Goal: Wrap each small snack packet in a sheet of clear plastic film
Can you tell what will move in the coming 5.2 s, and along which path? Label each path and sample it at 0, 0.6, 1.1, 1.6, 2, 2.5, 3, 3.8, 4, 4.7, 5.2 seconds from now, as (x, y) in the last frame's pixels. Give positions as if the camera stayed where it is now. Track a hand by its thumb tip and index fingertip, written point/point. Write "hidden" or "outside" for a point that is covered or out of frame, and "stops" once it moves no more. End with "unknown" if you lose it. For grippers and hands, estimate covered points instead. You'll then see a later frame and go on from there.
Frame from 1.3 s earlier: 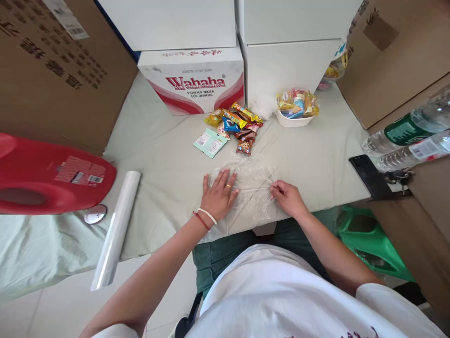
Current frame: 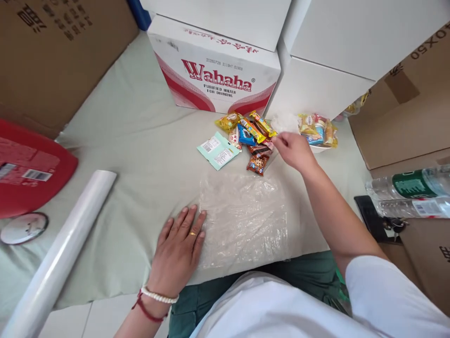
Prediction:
clear plastic film sheet: (243, 221) (243, 221) (243, 221) (243, 221) (243, 221) (243, 221) (253, 219) stops
pair of yellow snack bars: (251, 129) (257, 120) (271, 141) (257, 173) (247, 198) (244, 211) stops
left hand: (201, 234)/(205, 211) (200, 235)/(208, 212) (209, 239)/(208, 216) (208, 238)/(212, 216) (204, 236)/(206, 217) (226, 221)/(225, 223) (208, 232)/(198, 232) (221, 219)/(211, 218) (228, 224)/(216, 225) (203, 225)/(196, 228) (206, 240)/(212, 245)
right hand: (272, 139)/(272, 146) (261, 132)/(267, 128) (266, 154)/(271, 156) unknown

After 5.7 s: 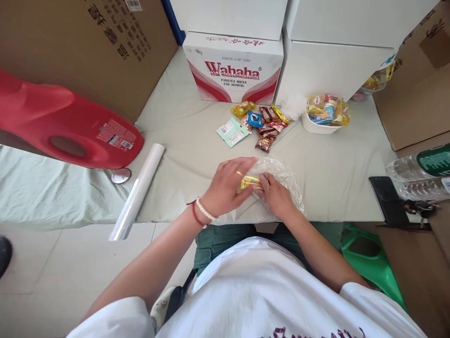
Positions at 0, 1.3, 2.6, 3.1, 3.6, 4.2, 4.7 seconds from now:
single yellow snack bar: (280, 115) (280, 115) (277, 110) (258, 157) (247, 174) (241, 178) (241, 178)
left hand: (250, 183)/(255, 163) (231, 192)/(225, 176) (231, 196)/(223, 174) (232, 196)/(224, 175) (232, 195)/(223, 175) (224, 197)/(221, 180) (221, 192)/(223, 177)
right hand: (261, 190)/(259, 176) (263, 192)/(263, 181) (277, 116)/(281, 112) (265, 159)/(259, 153) (255, 186)/(249, 172) (282, 200)/(276, 188) (285, 213)/(277, 211)

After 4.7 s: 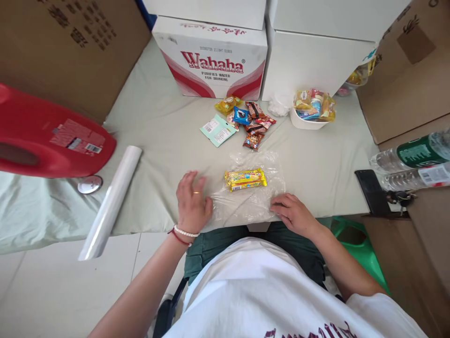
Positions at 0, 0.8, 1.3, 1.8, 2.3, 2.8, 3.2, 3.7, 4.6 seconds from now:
clear plastic film sheet: (247, 188) (236, 184) (227, 186) (227, 185) (229, 178) (226, 177) (229, 185) (234, 182) (238, 180)
pair of yellow snack bars: (246, 181) (246, 181) (246, 181) (246, 181) (246, 181) (246, 181) (227, 186) (228, 184) (233, 182)
single yellow snack bar: (245, 175) (245, 175) (245, 175) (245, 175) (245, 175) (245, 175) (217, 177) (227, 178) (233, 177)
left hand: (209, 195)/(210, 179) (197, 195)/(210, 180) (183, 194)/(186, 181) (203, 207)/(207, 208) (191, 195)/(188, 192) (204, 183)/(185, 170) (193, 185)/(190, 185) (207, 181)/(207, 182) (232, 188)/(234, 177)
right hand: (276, 213)/(268, 211) (276, 188)/(267, 188) (269, 179)/(263, 180) (258, 167)/(258, 169) (252, 153)/(249, 151) (224, 161)/(222, 162) (235, 193)/(224, 196) (234, 195)/(222, 196) (257, 172)/(257, 173)

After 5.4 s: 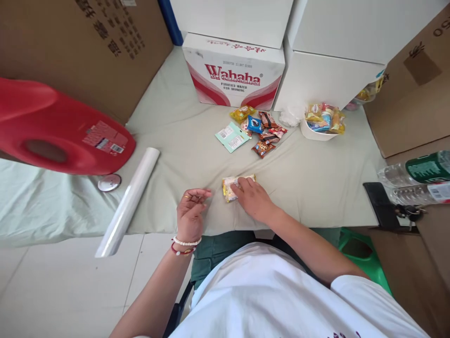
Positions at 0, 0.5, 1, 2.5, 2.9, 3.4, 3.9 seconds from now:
clear plastic film sheet: (238, 188) (241, 197) hidden hidden (332, 113) stops
pair of yellow snack bars: (238, 189) (239, 198) hidden hidden (330, 113) stops
single yellow snack bar: (238, 182) (248, 195) hidden hidden (338, 112) stops
clear plastic film sheet: hidden hidden hidden (314, 101) (300, 168) (286, 190) (279, 198)
left hand: (206, 205)/(202, 195) (246, 199)/(237, 188) (221, 200)/(217, 194) (212, 207)/(215, 202) (267, 197)/(269, 184) (277, 181)/(271, 184) (275, 189)/(272, 198)
right hand: (239, 194)/(230, 187) (252, 190)/(245, 184) unknown

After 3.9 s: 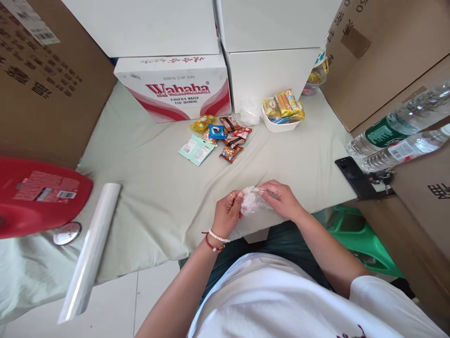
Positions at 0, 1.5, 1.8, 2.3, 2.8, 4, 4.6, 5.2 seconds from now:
clear plastic film sheet: (252, 200) (252, 200) (255, 195) (245, 191) (234, 192) (249, 201) (253, 200) (241, 193)
left hand: (244, 193)/(247, 202) (215, 179)/(216, 191) (253, 201)/(248, 208) (247, 199)/(241, 201) (209, 196)/(205, 200) (216, 216)/(218, 205) (234, 179)/(230, 183) (193, 166)/(190, 168)
right hand: (259, 193)/(257, 190) (267, 191)/(269, 197) (267, 188)/(269, 193) (256, 196)/(257, 189) (252, 185)/(255, 190) (233, 214)/(226, 211) (235, 217)/(222, 213) (232, 211)/(216, 207)

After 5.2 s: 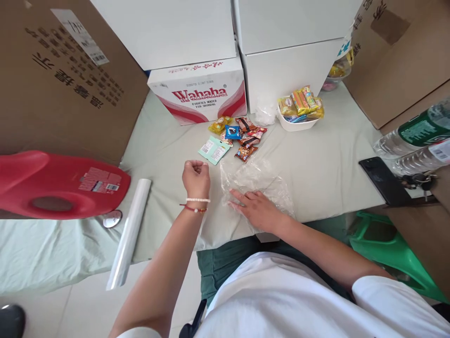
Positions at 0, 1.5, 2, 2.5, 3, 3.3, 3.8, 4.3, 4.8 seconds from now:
clear plastic film sheet: (255, 191) (253, 197) (253, 201) (253, 201) (253, 201) (253, 201) (253, 201) (253, 201) (248, 205)
brown snack packets: (247, 148) (247, 148) (246, 149) (242, 153) (249, 186) (245, 200) (246, 197) (249, 196) (250, 196)
left hand: (210, 164)/(207, 165) (231, 215)/(223, 187) (232, 220)/(223, 190) (237, 231)/(223, 199) (239, 227)/(224, 198) (238, 227)/(224, 197) (238, 227)/(224, 197) (231, 222)/(219, 197) (228, 241)/(238, 226)
right hand: (245, 208)/(230, 203) (275, 170)/(274, 161) (254, 145)/(245, 140) (249, 157)/(239, 152) (254, 191)/(245, 183) (253, 207)/(236, 193) (253, 198)/(244, 191) (260, 204)/(249, 187) (281, 220)/(274, 220)

